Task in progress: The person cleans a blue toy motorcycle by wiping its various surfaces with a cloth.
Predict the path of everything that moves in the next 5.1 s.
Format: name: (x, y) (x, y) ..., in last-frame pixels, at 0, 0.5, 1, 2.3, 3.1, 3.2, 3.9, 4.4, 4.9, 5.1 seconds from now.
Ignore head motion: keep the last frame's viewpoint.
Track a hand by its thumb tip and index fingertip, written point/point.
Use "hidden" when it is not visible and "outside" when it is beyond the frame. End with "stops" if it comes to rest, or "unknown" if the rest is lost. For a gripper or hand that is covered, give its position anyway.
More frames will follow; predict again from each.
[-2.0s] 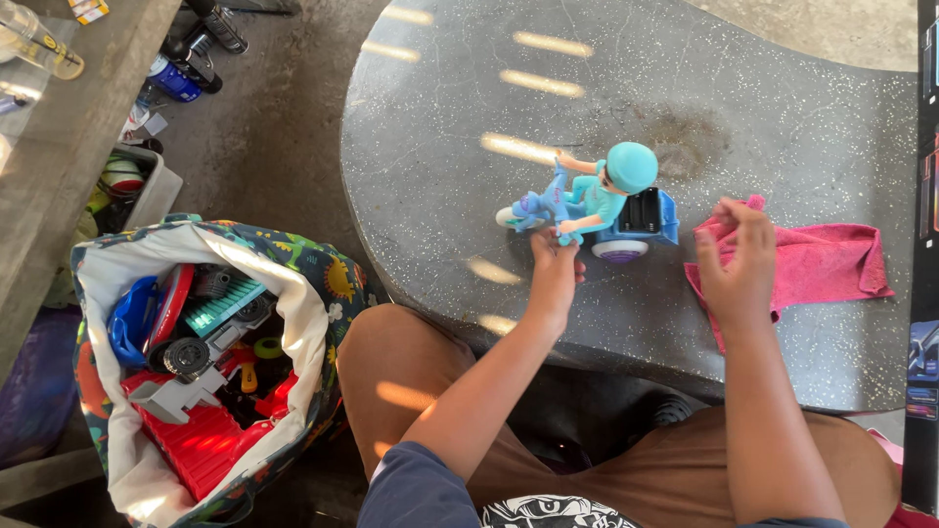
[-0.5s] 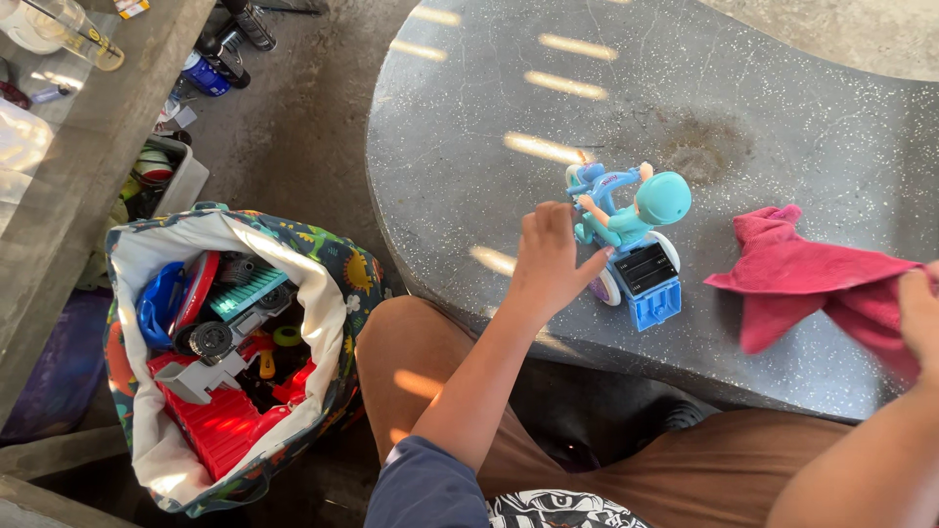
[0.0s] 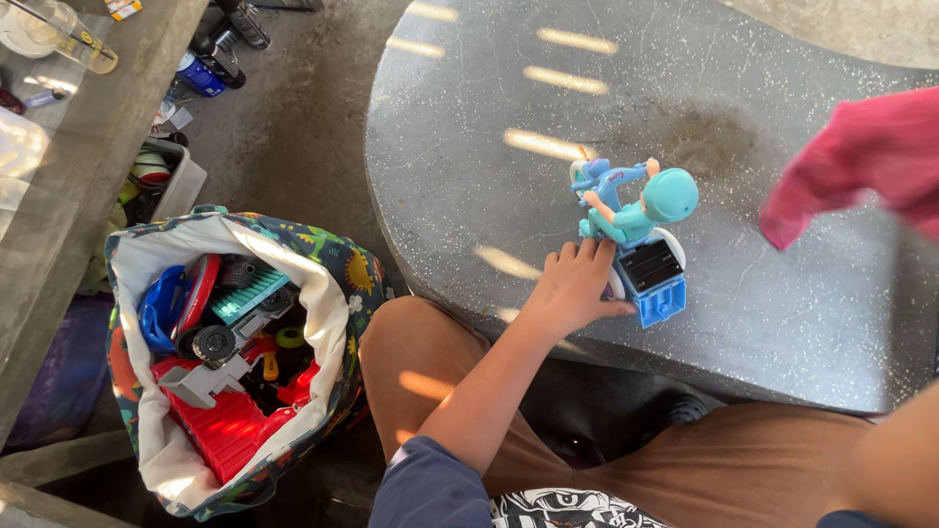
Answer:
blue toy motorcycle with rider: (631, 232) (632, 227) (636, 221) (647, 217) (650, 220) (647, 217) (643, 206) (639, 209) stops
pink cloth: (873, 158) (764, 236) (755, 243) (749, 248) (744, 248) (741, 240) (738, 243) (742, 237) (750, 239) (734, 244)
left hand: (630, 316)/(608, 246) (633, 301)/(619, 239) (638, 304)/(620, 251) (629, 300)/(624, 250) (624, 286)/(630, 242) (617, 282)/(630, 243) (611, 275)/(628, 234) (621, 286)/(622, 233) (631, 297)/(619, 236) (631, 299)/(620, 238)
right hand: (737, 271)/(754, 280) (674, 274)/(676, 262) (637, 288)/(643, 266) (705, 282)/(682, 266) (648, 288)/(653, 270) (670, 272)/(672, 259) (635, 280)/(653, 251) (704, 255)/(704, 253) (651, 291)/(657, 268) (712, 275)/(709, 263)

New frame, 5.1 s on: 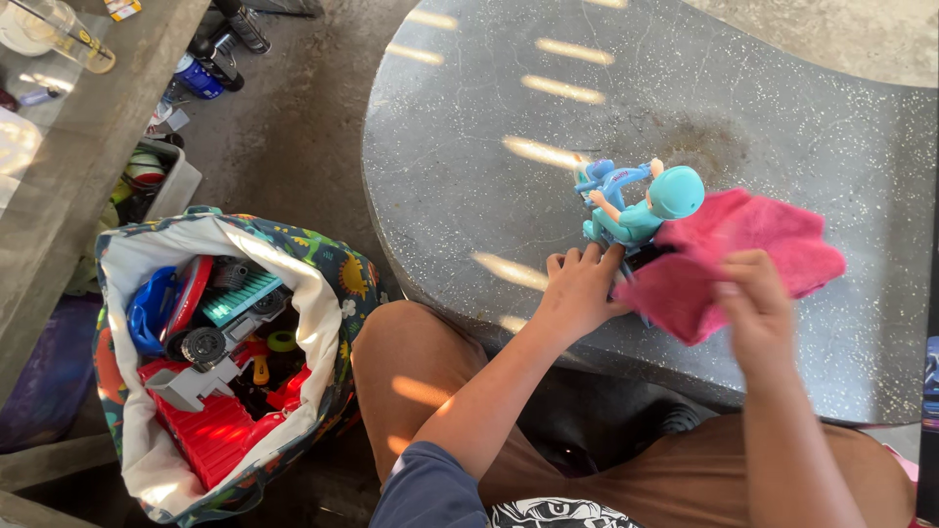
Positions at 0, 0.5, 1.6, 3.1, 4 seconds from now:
pink cloth: (734, 252) (731, 257) (757, 273) (766, 273) (768, 266)
left hand: (629, 304)/(620, 244) (616, 290)/(620, 238) (630, 293)/(622, 235) (611, 294)/(619, 243) (622, 291)/(612, 238)
right hand: (711, 282)/(708, 271) (622, 314)/(652, 288) (637, 301)/(641, 277) (661, 276)/(664, 259) (660, 276)/(663, 268)

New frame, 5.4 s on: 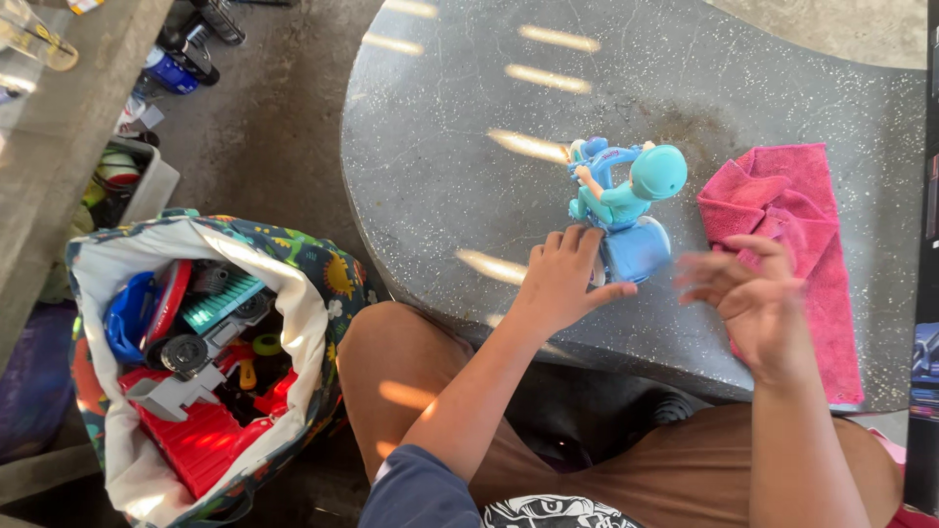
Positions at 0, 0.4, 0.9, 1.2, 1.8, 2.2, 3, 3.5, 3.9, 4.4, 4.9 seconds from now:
blue toy motorcycle with rider: (619, 210) (625, 211) (650, 247) (659, 250) (665, 259) (669, 249) (660, 259) (658, 252) (658, 245) (671, 247) (666, 236)
pink cloth: (785, 242) (781, 239) (786, 258) (786, 258) (784, 255) (717, 294) (703, 297) (698, 298) (721, 286) (718, 285) (724, 277)
left hand: (630, 293)/(598, 228) (585, 223)/(568, 177) (602, 253)/(595, 217) (616, 278)/(606, 262) (619, 277)/(610, 233) (613, 278)/(614, 255) (612, 290)/(608, 261) (618, 281)/(606, 251) (627, 279)/(606, 256) (643, 292)/(619, 275) (638, 285)/(616, 274)
right hand: (738, 276)/(716, 245) (713, 275)/(747, 244) (650, 275)/(686, 224) (725, 247)/(745, 229) (841, 263)/(847, 261) (655, 324)/(658, 298) (663, 311)/(657, 294) (656, 293)/(659, 254) (691, 307)/(709, 283) (693, 274)/(681, 260) (703, 278)/(684, 268)

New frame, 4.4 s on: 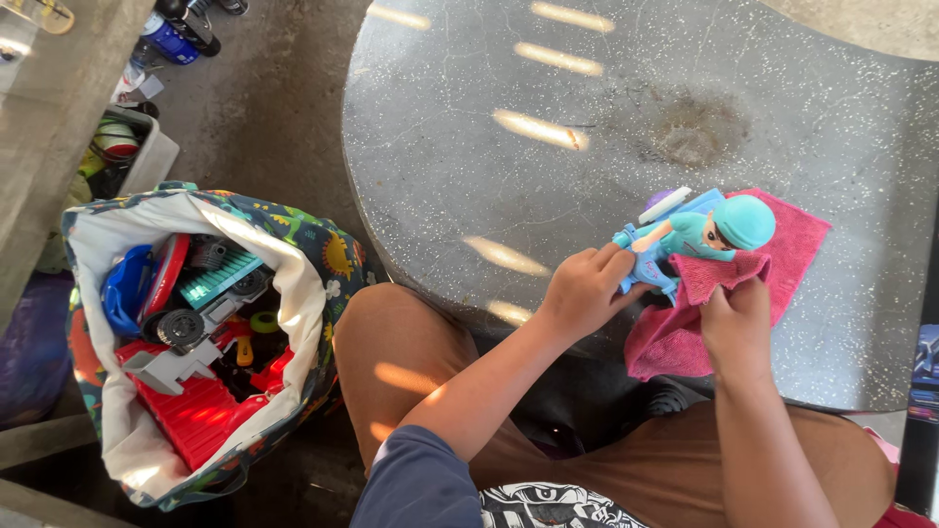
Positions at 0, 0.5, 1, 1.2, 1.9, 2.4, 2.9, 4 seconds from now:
blue toy motorcycle with rider: (681, 242) (676, 231) (680, 239) (681, 248) (675, 279) (683, 277) (678, 287) (671, 262)
pink cloth: (726, 282) (732, 273) (744, 272) (753, 276) (744, 285) (739, 276) (746, 291) (728, 308)
left hand: (650, 287)/(625, 269) (645, 280)/(622, 268) (645, 288)/(624, 274) (643, 290)/(625, 274) (647, 302)/(631, 281) (649, 295)/(636, 273) (649, 295)/(634, 275) (625, 281)/(611, 261)
right hand: (700, 270)/(688, 255) (709, 274)/(690, 263) (709, 271)/(714, 246) (713, 269)/(716, 251) (740, 284)/(758, 253) (722, 255)/(736, 216) (747, 255)/(742, 224) (685, 279)/(693, 246)

